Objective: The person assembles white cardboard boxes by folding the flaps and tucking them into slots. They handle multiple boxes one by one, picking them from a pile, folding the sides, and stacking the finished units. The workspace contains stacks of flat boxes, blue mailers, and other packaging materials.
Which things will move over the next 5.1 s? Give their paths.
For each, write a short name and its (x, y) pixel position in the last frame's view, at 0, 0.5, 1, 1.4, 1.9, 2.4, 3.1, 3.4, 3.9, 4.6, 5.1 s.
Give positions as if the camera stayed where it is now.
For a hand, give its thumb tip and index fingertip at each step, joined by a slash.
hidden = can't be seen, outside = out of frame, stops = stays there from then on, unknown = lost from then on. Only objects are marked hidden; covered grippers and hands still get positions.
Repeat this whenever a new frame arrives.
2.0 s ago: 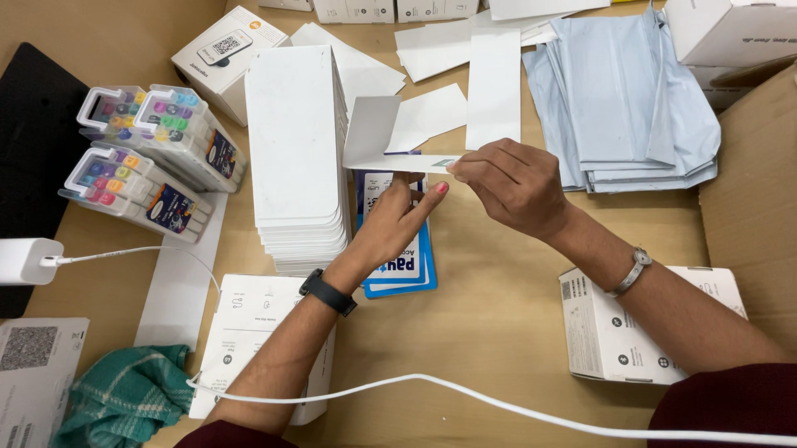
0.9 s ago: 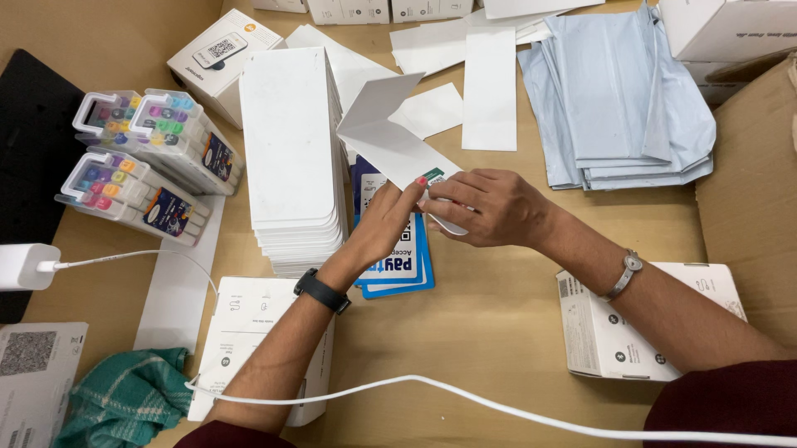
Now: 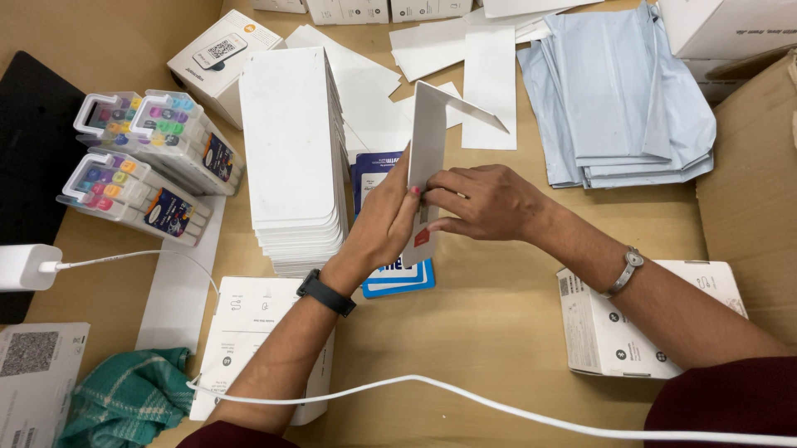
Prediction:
folded white card stand: (428, 156) (448, 186) (443, 172) (430, 157) (361, 112) (341, 112) (338, 112) (355, 114) (342, 112) (334, 110) (334, 107)
blue Paytm QR card: (387, 214) (387, 214) (379, 209) (379, 207) (371, 210) (359, 214) (348, 236) (349, 235) (350, 235) stops
left hand: (413, 187)/(416, 131) (419, 190)/(411, 133) (444, 202)/(411, 159) (440, 194)/(417, 139) (410, 162)/(327, 90) (383, 152)/(315, 85) (382, 151)/(314, 85) (394, 158)/(333, 89) (385, 151)/(315, 86) (379, 149)/(309, 83) (379, 148)/(310, 80)
right hand: (433, 229)/(434, 200) (437, 204)/(426, 161) (438, 202)/(444, 176) (442, 186)/(455, 144) (436, 188)/(440, 168) (437, 187)/(440, 169) (437, 194)/(443, 181) (441, 204)/(443, 186) (454, 220)/(451, 190) (464, 215)/(458, 190) (463, 215)/(460, 190)

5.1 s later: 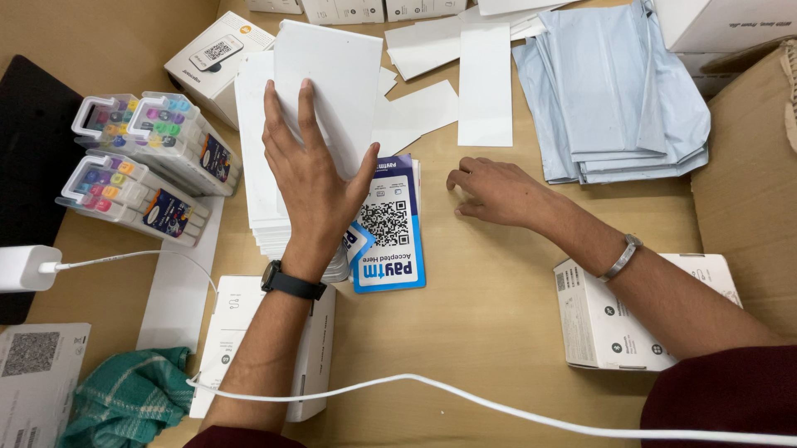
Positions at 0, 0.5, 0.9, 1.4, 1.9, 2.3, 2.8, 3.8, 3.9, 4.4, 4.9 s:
folded white card stand: (329, 109) (332, 109) (348, 112) (360, 138) (352, 128) (357, 129) (360, 129) (258, 94) (251, 94) (223, 93) (273, 120)
blue Paytm QR card: (352, 234) (353, 234) (355, 236) (377, 223) (382, 212) stops
left hand: (374, 150)/(304, 84) (377, 150)/(306, 84) (386, 158)/(326, 91) (392, 181)/(365, 129) (382, 159)/(320, 116) (385, 172)/(318, 111) (384, 175)/(323, 115) (313, 128)/(223, 98) (311, 127)/(220, 100) (282, 113)/(186, 98) (317, 138)/(239, 116)
right hand: (460, 215)/(456, 190) (460, 215)/(456, 190) (460, 215)/(455, 191) (460, 215)/(456, 191) (460, 215)/(455, 191) (452, 214)/(445, 188) (448, 243)/(423, 219) stops

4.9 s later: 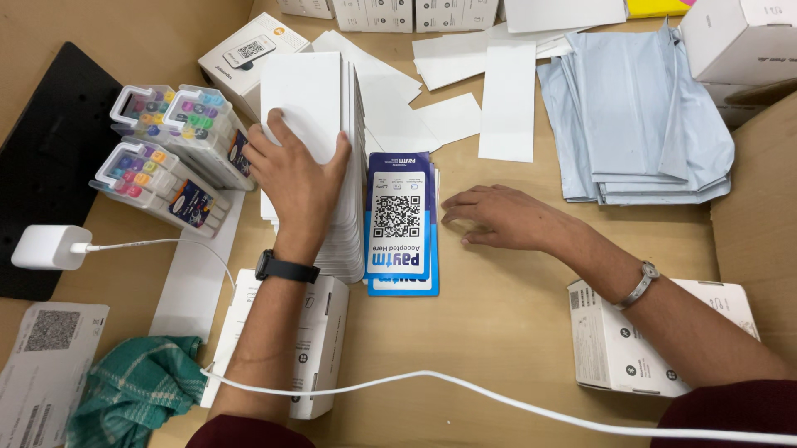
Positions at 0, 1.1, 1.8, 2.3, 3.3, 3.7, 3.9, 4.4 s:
folded white card stand: (303, 118) (314, 134) stops
blue Paytm QR card: (398, 215) (396, 214) (376, 205) (397, 187) (404, 201) (405, 198) (406, 197) (398, 194)
pair of white backing strips: (384, 102) (384, 102) (373, 94) (387, 91) (403, 97) (396, 95) stops
left hand: (346, 138)/(274, 113) (437, 242)/(435, 203) (395, 163)/(389, 139) (391, 164)/(387, 144) (421, 241)/(377, 211) (424, 240)/(403, 182) (423, 239)/(395, 183) (421, 228)/(385, 181)
right hand: (465, 246)/(448, 224) (477, 206)/(477, 146) (370, 149)/(401, 98) (410, 137)/(414, 87) (444, 167)/(440, 111) (437, 165)/(434, 110) (452, 175)/(433, 114) (451, 186)/(426, 115)

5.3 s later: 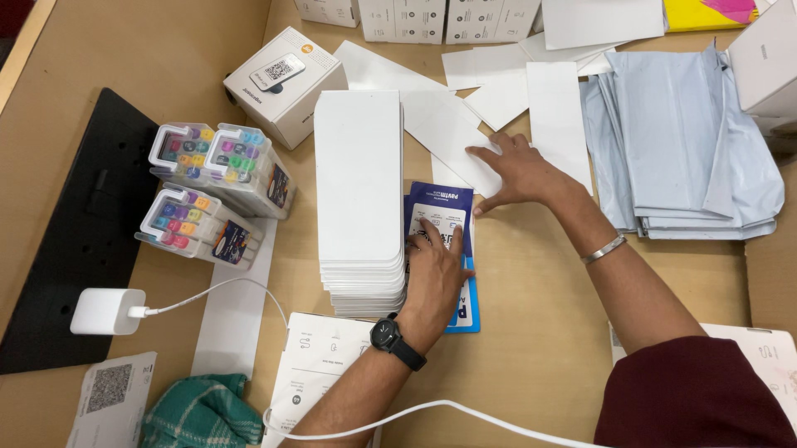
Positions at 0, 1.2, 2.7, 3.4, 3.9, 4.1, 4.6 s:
pair of white backing strips: (448, 139) (450, 138) (512, 149) (493, 193) (491, 227) (500, 225) (510, 215)
white backing strip: (558, 122) (558, 122) (558, 122) (573, 148) (563, 206) (569, 211) (574, 220)
left hand: (469, 272)/(454, 223) (482, 279)/(469, 276) (495, 245)/(465, 203) (474, 224)/(460, 221) (469, 236)/(462, 236) (475, 248)/(470, 240) (474, 252)/(469, 250)
right hand: (482, 221)/(470, 151) (474, 197)/(493, 137) (517, 190)/(515, 203) (538, 197)/(553, 159) (532, 213)/(568, 166) (539, 220)/(575, 162) (532, 207)/(578, 165)

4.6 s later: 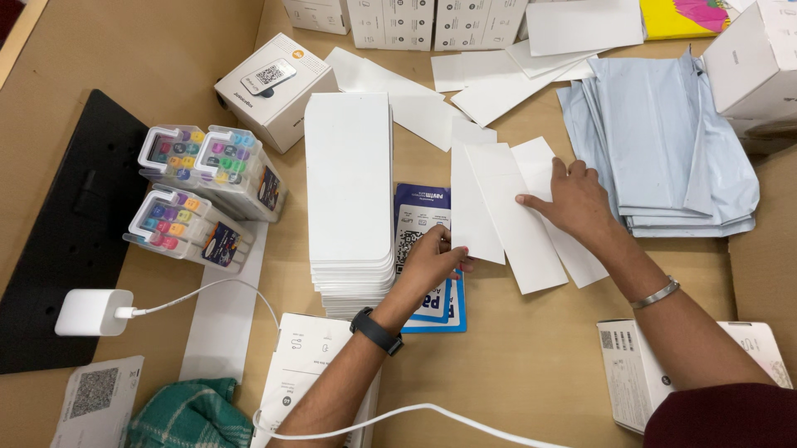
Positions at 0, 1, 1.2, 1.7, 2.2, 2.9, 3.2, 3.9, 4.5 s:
blue Paytm QR card: (421, 249) (421, 249) (421, 249) (421, 249) (428, 219) (423, 221) (418, 221) (421, 225) (442, 224)
pair of white backing strips: (498, 212) (483, 224) (478, 224) (477, 224) (484, 165) (522, 120) (489, 143) (536, 180) (541, 111)
white backing strip: (560, 214) (519, 261) (520, 262) (529, 259) (507, 199) (522, 145) (499, 165) (538, 182) (572, 116)
left hand: (463, 248)/(459, 246) (472, 254)/(466, 255) (472, 250)/(469, 245) (474, 253)/(455, 232) (468, 241)/(452, 209) (436, 258)/(441, 211) (467, 231)/(436, 179) (471, 242)/(465, 191) (475, 232)/(467, 188)
right hand: (520, 204)/(563, 162) (506, 209)/(517, 190) (508, 208)/(511, 199) (505, 209)/(510, 205) (506, 176)/(503, 170) (531, 157)/(535, 132) (508, 177)/(505, 154) (494, 204)/(493, 188) (527, 163)/(532, 154)

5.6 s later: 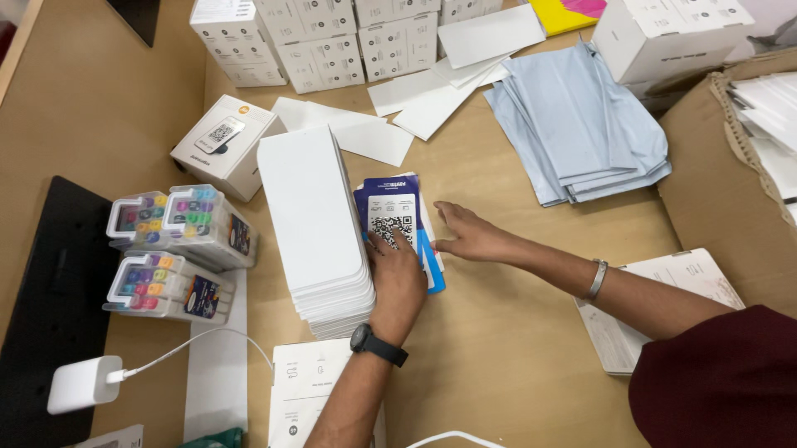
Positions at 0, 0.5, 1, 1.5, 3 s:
blue Paytm QR card: (394, 230) (393, 231) (388, 223) (393, 228) (372, 220)
overlapping white backing strips: (349, 129) (349, 129) (335, 117) (328, 107) (418, 224)
left hand: (409, 266)/(390, 231) (406, 263)/(393, 233) (407, 251)/(396, 210) (410, 256)/(400, 214) (403, 218)/(401, 216)
right hand: (433, 247)/(438, 204) (405, 202)/(403, 176) (344, 145)/(353, 109) (376, 121)/(374, 121) (392, 127)/(408, 97)

